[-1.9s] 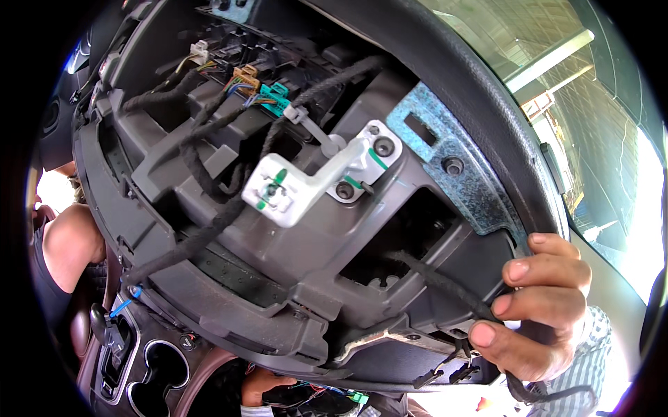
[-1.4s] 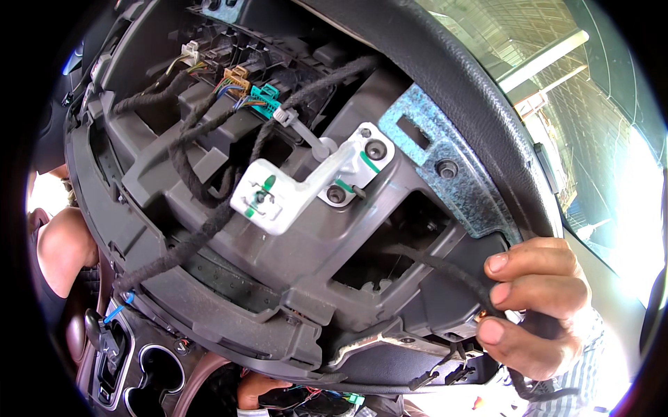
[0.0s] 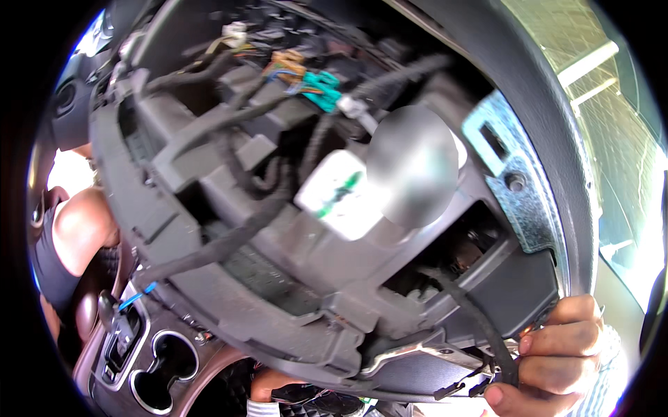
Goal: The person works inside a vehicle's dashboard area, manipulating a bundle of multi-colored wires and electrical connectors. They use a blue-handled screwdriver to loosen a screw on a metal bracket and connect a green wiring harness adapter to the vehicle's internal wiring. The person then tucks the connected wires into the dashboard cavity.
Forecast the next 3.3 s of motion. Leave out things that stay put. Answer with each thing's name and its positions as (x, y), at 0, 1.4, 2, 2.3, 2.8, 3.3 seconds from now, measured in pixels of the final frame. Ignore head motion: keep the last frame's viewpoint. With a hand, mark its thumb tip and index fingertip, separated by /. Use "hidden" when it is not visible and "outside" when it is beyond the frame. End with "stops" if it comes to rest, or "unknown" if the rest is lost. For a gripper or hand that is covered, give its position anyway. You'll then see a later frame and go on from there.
blue cable with black wrap and plug: (149, 288) (165, 234) (264, 322) (368, 353) (315, 347) (420, 347)
black cloth-wrapped cable: (499, 349) outside stops
left hand: (307, 374)/(307, 362) (324, 365)/(328, 362) (318, 367)/(323, 363) (314, 367)/(317, 364) stops
right hand: (492, 383)/(484, 400) (214, 227)/(187, 219) (318, 302)/(263, 299) (393, 326)/(362, 307) (354, 330)/(334, 320) (413, 315)/(368, 300)

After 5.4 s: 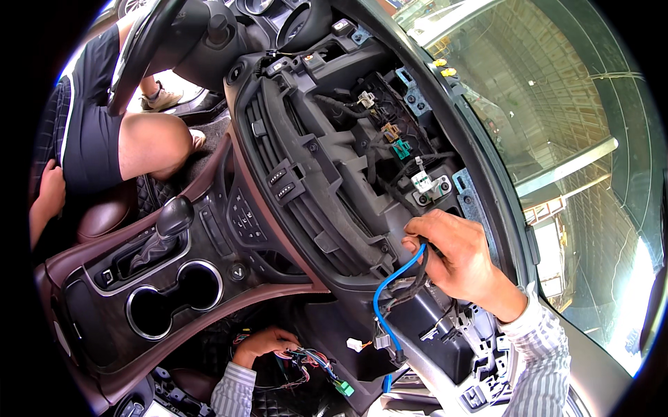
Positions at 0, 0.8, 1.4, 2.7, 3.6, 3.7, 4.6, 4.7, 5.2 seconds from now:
multi-colored wiring harness with green connector: (308, 358) (286, 311) (291, 308) (278, 306) (325, 362) (326, 361) (313, 343) (311, 345) (278, 335)
blue cable with black wrap and plug: (421, 250) (449, 230) (440, 237) (383, 265) (339, 259) stops
left hand: (294, 347)/(299, 347) (250, 310)/(257, 319) (252, 308)/(265, 317) (241, 313)/(258, 312) (318, 398)/(334, 375) (325, 393)/(338, 371) (291, 356)/(310, 339) (291, 355)/(308, 336) (296, 364)/(299, 333)
right hand: (416, 243)/(412, 230) (421, 223)/(420, 214) (431, 234)/(418, 224) (399, 265)/(383, 242) (329, 343)/(338, 279) (331, 340)/(341, 281) (339, 332)/(332, 298) (333, 339)/(326, 303) (296, 344)/(298, 310)

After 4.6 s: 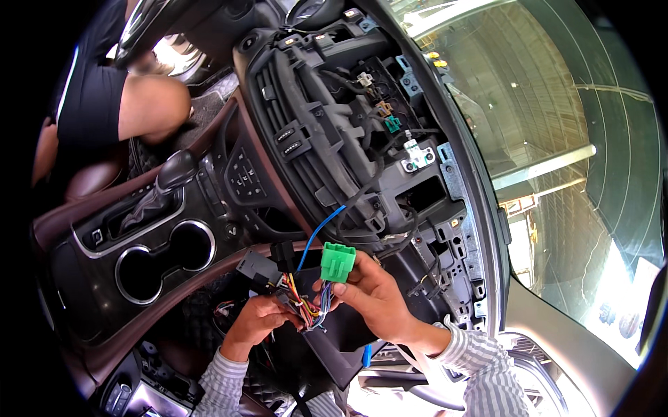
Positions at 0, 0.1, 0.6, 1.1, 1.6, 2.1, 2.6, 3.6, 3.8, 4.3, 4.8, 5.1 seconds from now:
multi-colored wiring harness with green connector: (306, 302) (302, 305) (269, 296) (259, 302) (267, 298) (301, 311) (311, 312) (312, 326) (316, 327) stops
blue cable with black wrap and plug: (340, 210) (340, 210) (340, 210) (340, 210) (338, 221) (333, 232) (339, 210) (325, 217) stops
left hand: (282, 318)/(299, 302) (281, 318)/(296, 301) (284, 329)/(285, 299) (271, 330)/(282, 315) (274, 330)/(284, 314) (307, 336)/(305, 321) (312, 346)/(309, 327) (300, 336)/(300, 328) (305, 335)/(299, 323) stops
right hand: (334, 286)/(326, 254) (329, 292)/(320, 259) (291, 300)/(293, 266) (367, 245)/(365, 218) (344, 221)/(349, 211) (351, 242)/(352, 221) (325, 295)/(315, 268) (312, 254)/(293, 257) (314, 260)/(297, 262) (318, 274)/(308, 270) (328, 267)/(314, 264) (324, 273)/(316, 263)

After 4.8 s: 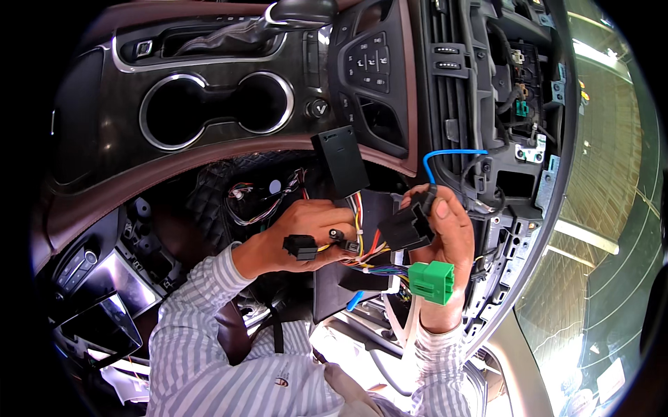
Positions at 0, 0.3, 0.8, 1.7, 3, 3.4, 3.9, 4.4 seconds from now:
multi-colored wiring harness with green connector: (369, 253) (369, 254) (370, 257) (365, 248) (358, 240) (360, 239) (363, 242) (366, 239)
blue cable with black wrap and plug: (479, 152) (474, 150) (469, 147) (470, 149) (464, 169) (459, 171) (448, 173) (463, 170)
left hand: (353, 258)/(348, 243) (352, 260)/(347, 244) (356, 261)/(346, 245) (348, 235)/(352, 235) (359, 247)/(353, 232) (360, 246)/(351, 234) (358, 247)/(359, 235) (354, 245)/(346, 233)
right hand: (439, 199)/(416, 187) (429, 203)/(414, 187) (426, 181)/(413, 161) (400, 205)/(400, 173) (391, 226)/(396, 206) (395, 215)/(396, 205) (397, 209)/(392, 205) (391, 219)/(398, 203)

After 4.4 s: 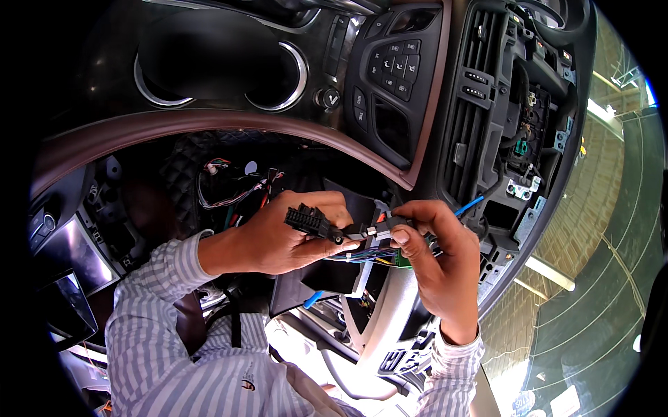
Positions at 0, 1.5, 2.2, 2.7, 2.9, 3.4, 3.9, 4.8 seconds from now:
multi-colored wiring harness with green connector: (357, 246) (350, 246) (357, 225) (355, 234) (360, 234) (358, 242) (356, 238) (368, 237)
blue cable with black wrap and plug: (477, 200) (478, 199) (480, 179) (483, 186) (480, 183) (470, 183) (461, 172) (486, 185)
left hand: (344, 250)/(337, 237) (342, 243)/(327, 233) (334, 221)/(344, 217) (348, 243)/(338, 236) (332, 240)/(339, 230) (332, 249)/(338, 238) (321, 227)/(334, 219) (344, 232)/(361, 225)
right hand: (392, 231)/(401, 216) (380, 226)/(389, 213) (431, 254)/(453, 226) (421, 244)/(439, 216) (418, 244)/(439, 211) (408, 247)/(431, 209) (411, 266)/(436, 217) (419, 271)/(442, 254)

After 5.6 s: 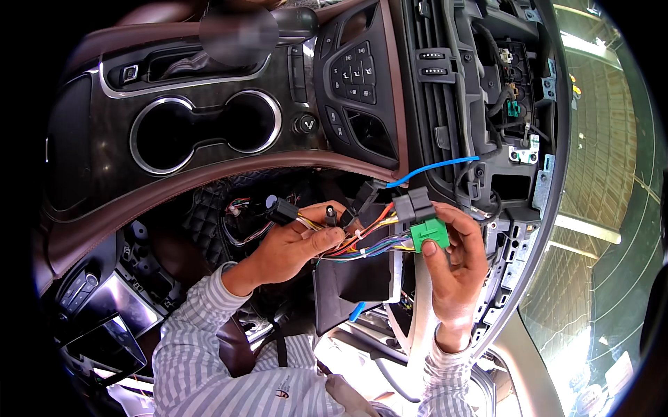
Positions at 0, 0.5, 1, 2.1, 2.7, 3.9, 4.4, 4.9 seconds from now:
multi-colored wiring harness with green connector: (360, 238) (360, 235) (357, 229) (370, 253) (370, 248) (351, 259) (347, 256) (342, 254)
blue cable with black wrap and plug: (472, 158) (470, 160) (488, 172) (479, 174) (474, 166) (447, 156) (441, 155) (437, 154)
left hand: (340, 232)/(357, 233) (347, 236)/(358, 232) (332, 218)/(356, 212) (363, 276)/(375, 266) (357, 259)/(368, 249) (330, 248)/(330, 234) (324, 245)/(321, 230) (319, 238)/(316, 224)
right hand: (426, 243)/(439, 212) (396, 228)/(391, 192) (394, 238)/(394, 213) (385, 275)/(384, 243) (407, 265)/(409, 241) (405, 270)/(412, 227) (393, 277)/(386, 239) (369, 285)/(372, 241)

